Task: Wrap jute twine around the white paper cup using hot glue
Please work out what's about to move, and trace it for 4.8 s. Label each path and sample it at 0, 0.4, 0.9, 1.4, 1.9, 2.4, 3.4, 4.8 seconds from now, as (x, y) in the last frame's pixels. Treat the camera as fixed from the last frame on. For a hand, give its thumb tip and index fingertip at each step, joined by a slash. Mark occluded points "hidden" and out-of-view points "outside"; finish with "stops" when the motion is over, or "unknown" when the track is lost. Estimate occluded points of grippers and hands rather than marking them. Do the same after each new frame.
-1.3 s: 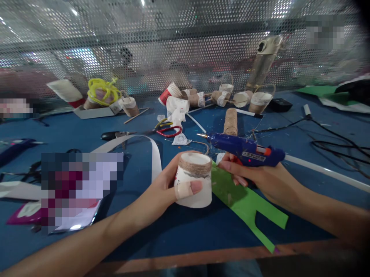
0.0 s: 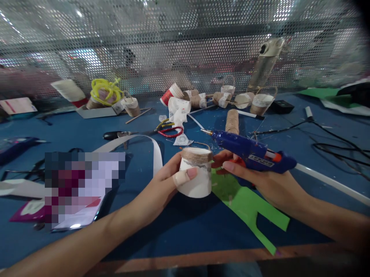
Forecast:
white paper cup with twine band: (195, 173) (193, 170) (193, 170) (188, 167) (186, 164) stops
blue hot glue gun: (253, 153) (256, 157) (259, 169) (274, 178) (267, 185) (265, 191) (270, 193) (275, 193)
left hand: (201, 166)/(203, 154) (199, 165)/(203, 154) (201, 166)/(207, 154) (192, 164)/(198, 148) (192, 167)/(193, 148) (196, 168)/(189, 148) (192, 169)/(189, 148) (187, 169)/(189, 147)
right hand: (220, 162)/(222, 158) (219, 167)/(217, 157) (223, 186)/(221, 168) (232, 179)/(251, 184) (236, 183)/(254, 187) (236, 188)/(256, 187) (240, 189)/(260, 189) (238, 191)/(262, 191)

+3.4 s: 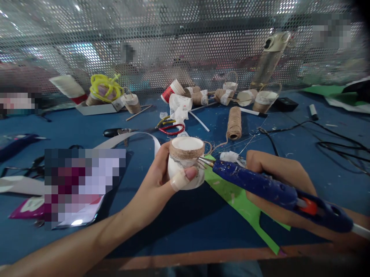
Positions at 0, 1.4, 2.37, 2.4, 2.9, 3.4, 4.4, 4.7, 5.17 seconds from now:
white paper cup with twine band: (187, 163) (186, 164) (187, 163) (187, 163) (184, 164) (184, 163) (192, 165) (193, 167) (194, 169)
blue hot glue gun: (275, 192) (280, 192) (279, 194) (278, 194) (278, 186) (269, 169) (278, 163) (275, 157) (262, 151)
left hand: (194, 167)/(191, 146) (189, 167)/(191, 145) (196, 169)/(193, 147) (196, 169)/(192, 147) (186, 164)/(190, 143) (185, 159)/(190, 142) (197, 166)/(198, 150) (198, 170)/(195, 146) (200, 170)/(193, 142)
right hand: (243, 188)/(264, 188) (241, 190)/(266, 190) (243, 185)/(265, 190) (242, 185)/(264, 189) (243, 184)/(267, 187) (242, 172)/(253, 178) (226, 172)/(239, 163) (227, 170)/(237, 162) (223, 167)/(231, 170)

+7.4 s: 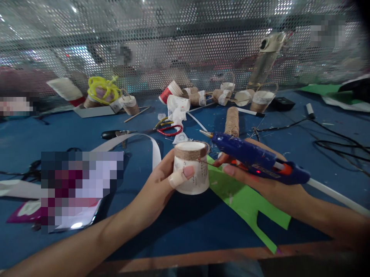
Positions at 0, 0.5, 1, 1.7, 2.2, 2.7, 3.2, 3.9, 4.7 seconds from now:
white paper cup with twine band: (191, 168) (185, 165) (184, 162) (181, 162) (183, 163) (180, 165) (192, 175) (191, 171) (199, 179)
blue hot glue gun: (257, 158) (269, 177) (269, 188) (267, 180) (271, 186) (269, 173) (265, 156) (264, 153) (247, 149)
left hand: (196, 163)/(200, 148) (188, 161)/(194, 147) (192, 165)/(189, 146) (185, 161)/(185, 141) (187, 163)/(189, 144) (182, 161)/(188, 144) (193, 172)/(201, 153) (195, 167)/(201, 152) (203, 176)/(209, 159)
right hand: (220, 172)/(223, 161) (234, 179)/(251, 183) (237, 184)/(256, 187) (241, 177)/(259, 184) (241, 183)/(262, 186) (242, 175)/(254, 180) (225, 170)/(224, 148) (223, 168)/(232, 164) (219, 168)/(225, 166)

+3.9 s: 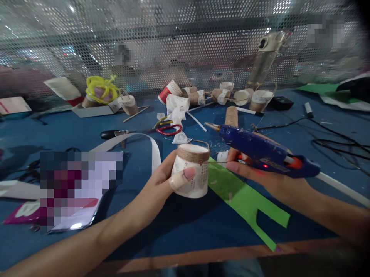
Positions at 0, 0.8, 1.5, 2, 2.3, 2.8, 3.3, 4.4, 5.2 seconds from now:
white paper cup with twine band: (191, 171) (199, 178) (200, 170) (193, 163) (188, 160) (192, 167) (187, 162) (184, 163) (183, 165)
blue hot glue gun: (264, 152) (246, 148) (249, 147) (249, 150) (251, 155) (245, 150) (282, 138) (273, 181) (278, 189)
spool of jute twine: (231, 118) (231, 118) (231, 118) (231, 118) (231, 118) (231, 118) (212, 120) (193, 115) (193, 115)
left hand: (195, 166)/(200, 152) (203, 175)/(208, 158) (199, 162)/(203, 153) (186, 151)/(186, 143) (179, 147)/(191, 141) (198, 170)/(198, 149) (195, 164)/(193, 147) (187, 168)/(189, 142) (189, 173)/(185, 143)
right hand: (223, 167)/(231, 163) (218, 167)/(224, 165) (218, 163)/(220, 158) (214, 167)/(213, 157) (216, 169)/(212, 156) (220, 157)/(229, 152) (237, 146)/(245, 145) (238, 180)/(256, 183) (243, 181)/(262, 187)

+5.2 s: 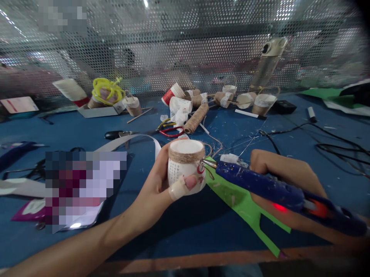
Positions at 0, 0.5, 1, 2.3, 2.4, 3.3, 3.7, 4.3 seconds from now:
white paper cup with twine band: (187, 167) (187, 167) (185, 168) (199, 175) (200, 176) (202, 175) (199, 172) (194, 170)
blue hot glue gun: (282, 193) (282, 195) (278, 180) (257, 156) (257, 155) (255, 156) (259, 159) (271, 172)
left hand: (193, 175)/(189, 145) (195, 177)/(189, 144) (186, 175)/(188, 144) (212, 188)/(202, 154) (213, 189)/(204, 156) (208, 178)/(205, 153) (206, 168)/(204, 154) (193, 161)/(202, 159)
right hand: (246, 184)/(266, 191) (245, 186)/(269, 191) (248, 181)/(264, 186) (221, 177)/(229, 173) (221, 177)/(227, 172) (219, 178)/(230, 165) (221, 179)/(226, 165) (228, 178)/(241, 176)

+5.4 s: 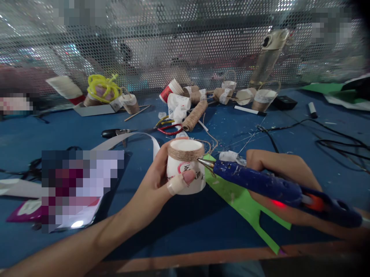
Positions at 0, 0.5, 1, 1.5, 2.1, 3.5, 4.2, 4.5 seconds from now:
white paper cup with twine band: (186, 166) (183, 166) (182, 166) (185, 168) (194, 170) (201, 179) (193, 173) (191, 172)
blue hot glue gun: (279, 190) (278, 185) (279, 184) (268, 163) (263, 163) (253, 153) (251, 149) (262, 138)
left hand: (190, 171)/(189, 145) (186, 170)/(187, 142) (184, 169)/(188, 142) (191, 167)/(193, 144) (206, 173)/(198, 148) (206, 184)/(209, 157) (202, 176)/(201, 152) (198, 172)/(201, 154)
right hand: (241, 184)/(263, 188) (242, 185)/(268, 186) (243, 186)/(267, 185) (239, 169)/(248, 173) (223, 187)/(228, 160) (218, 175)/(227, 170) (221, 161)/(229, 154) (231, 147)/(241, 147)

